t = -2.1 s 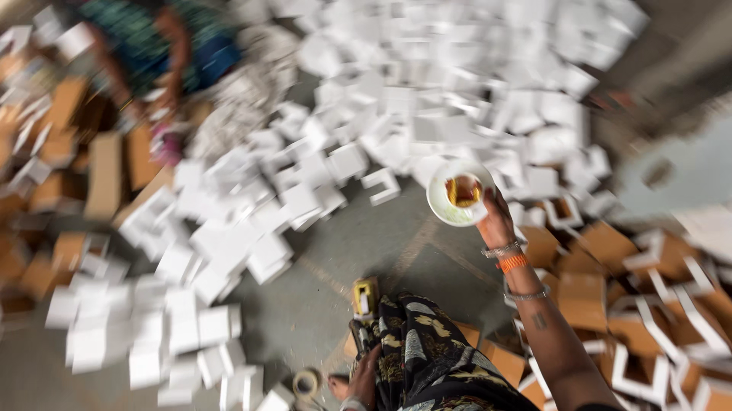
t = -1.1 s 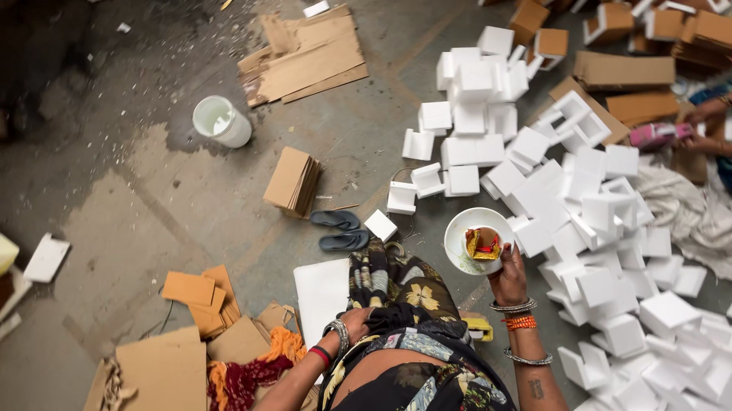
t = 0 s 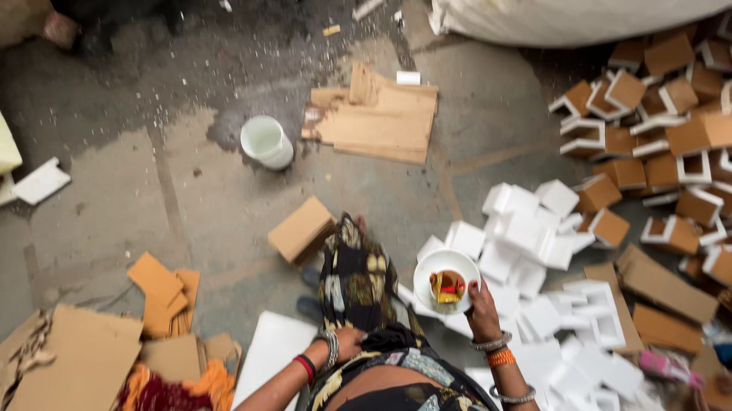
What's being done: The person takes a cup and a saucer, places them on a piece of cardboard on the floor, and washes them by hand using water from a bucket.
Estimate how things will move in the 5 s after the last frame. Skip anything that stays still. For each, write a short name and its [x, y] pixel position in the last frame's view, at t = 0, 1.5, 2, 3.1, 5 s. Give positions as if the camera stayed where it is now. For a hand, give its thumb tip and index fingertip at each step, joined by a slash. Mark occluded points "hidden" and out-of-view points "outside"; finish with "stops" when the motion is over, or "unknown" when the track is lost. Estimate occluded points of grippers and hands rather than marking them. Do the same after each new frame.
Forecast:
small white cup: [447, 289] [419, 275] [411, 226] [417, 122] outside
white saucer with green pattern: [445, 282] [416, 265] [409, 216] [417, 116] [413, 69]
red and yellow wrapper: [446, 289] [418, 276] [410, 226] [415, 121] outside
left hand: [360, 348]/[366, 339] [365, 315]/[366, 311] [331, 251]/[327, 250] [411, 195]/[419, 172] [395, 202]/[405, 186]
right hand: [476, 284]/[464, 271] [435, 252]/[428, 247] [420, 202]/[414, 200] [428, 101]/[423, 96] outside

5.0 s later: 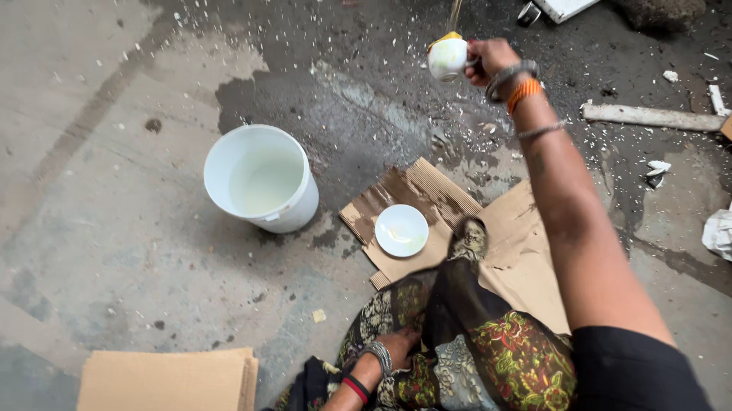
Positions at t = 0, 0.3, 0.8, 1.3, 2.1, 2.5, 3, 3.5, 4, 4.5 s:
small white cup: [448, 58] [424, 97] [421, 138] [516, 52] [448, 120] [415, 139] [416, 159] [416, 158] [395, 185] [398, 220]
red and yellow wrapper: [450, 38] [423, 91] [421, 139] [428, 134] [440, 126] [405, 148] [380, 158] [540, 68] [549, 92] [549, 92]
left hand: [411, 360]/[419, 338] [408, 355]/[415, 332] [408, 355]/[408, 333] [402, 351]/[398, 342] [388, 227]/[385, 223] [403, 152]/[396, 145] [383, 143]/[377, 140] [365, 110]/[349, 76] [242, 187]/[197, 163] [235, 188]/[194, 168]
right hand: [466, 66]/[461, 76] [445, 97]/[441, 104] [440, 146]/[439, 151] [497, 68]/[510, 65] [451, 133]/[464, 132] [417, 157]/[430, 154] [421, 170]/[432, 168] [434, 167]/[435, 170] [418, 189]/[417, 193] [417, 224]/[417, 218]

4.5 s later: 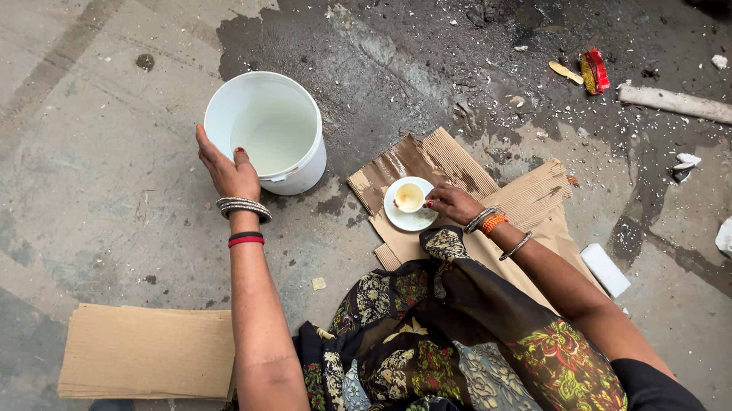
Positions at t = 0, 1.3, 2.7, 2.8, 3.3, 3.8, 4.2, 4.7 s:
small white cup: [409, 198] [398, 183] [397, 169] [397, 164] [375, 135] [376, 133] [374, 133] [403, 94]
white saucer with green pattern: [411, 207] [401, 194] stops
left hand: [238, 152]/[193, 126] [235, 154]/[193, 124] [272, 133]/[269, 123] [273, 127]/[267, 119] [352, 114]/[361, 117] [275, 138]/[263, 139] [368, 106]/[376, 109] [283, 125]/[282, 124]
right hand: [429, 204]/[430, 197] [422, 192]/[424, 170] [416, 178]/[413, 180] [417, 173]/[414, 176] [398, 144]/[395, 148] [397, 144]/[394, 145] [395, 139]/[392, 141] [422, 100]/[417, 105]

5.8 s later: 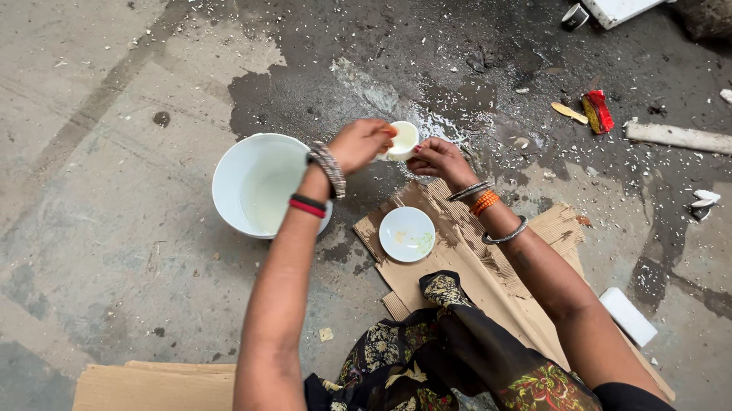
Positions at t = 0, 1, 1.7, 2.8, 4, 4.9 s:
small white cup: [400, 139] [416, 148] [448, 94] [403, 150] [427, 148] [428, 146]
white saucer with green pattern: [407, 234] [407, 234] [407, 234] [407, 234] [404, 188] [403, 192]
left hand: [383, 134]/[387, 140] [307, 181]/[305, 197] [302, 150]/[301, 151] [365, 142]/[369, 156] [385, 193]/[377, 187] [384, 200]/[376, 190]
right hand: [422, 149]/[420, 152] [435, 160]/[433, 163] [456, 110]/[464, 110] [429, 154]/[426, 156] [446, 161]/[452, 159] [450, 153]/[448, 154]

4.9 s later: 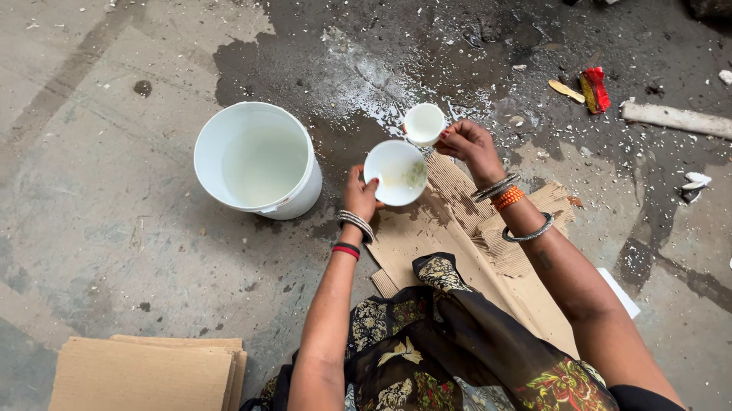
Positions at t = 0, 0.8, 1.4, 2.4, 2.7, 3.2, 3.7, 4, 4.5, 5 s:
small white cup: [424, 124] [390, 143] [380, 155] [387, 131] [384, 135] [386, 138] [386, 141] stops
white saucer with green pattern: [396, 172] [395, 212] stops
left hand: [376, 180]/[368, 170] [358, 188]/[359, 193] [296, 155]/[291, 173] [367, 123]/[368, 118] [365, 128]/[367, 120] [366, 134]/[369, 122] [366, 136]/[370, 124] stops
right hand: [446, 133]/[445, 134] [417, 148]/[414, 150] [406, 160]/[402, 161] [396, 156]/[399, 156] [387, 162]/[394, 164] [386, 167]/[393, 169] [386, 168]/[395, 171] [385, 172]/[392, 173] stops

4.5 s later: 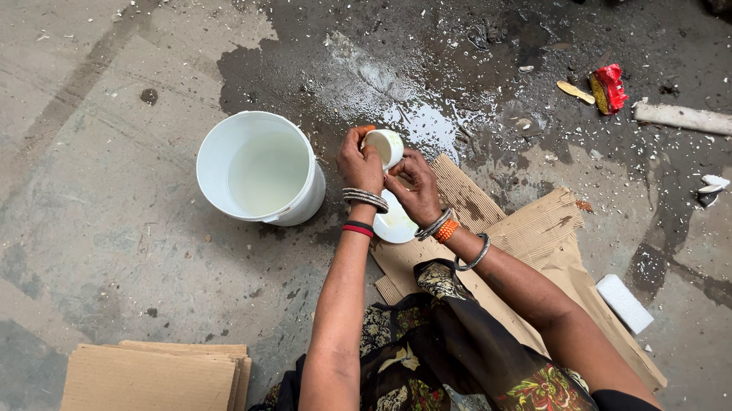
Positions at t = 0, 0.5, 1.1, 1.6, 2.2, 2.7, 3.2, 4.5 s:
left hand: [367, 144]/[369, 130] [365, 147]/[370, 130] [368, 144]/[369, 134] [366, 149]/[373, 135] [362, 150]/[369, 140] [365, 152]/[369, 139] [372, 144]/[375, 144] [363, 158]/[366, 147]
right hand: [385, 178]/[392, 177] [386, 180]/[395, 177] [388, 178]/[396, 179] [398, 175]/[405, 178] [402, 177]/[407, 177] [411, 173]/[412, 173] [418, 167]/[411, 166] [389, 185]/[401, 187]

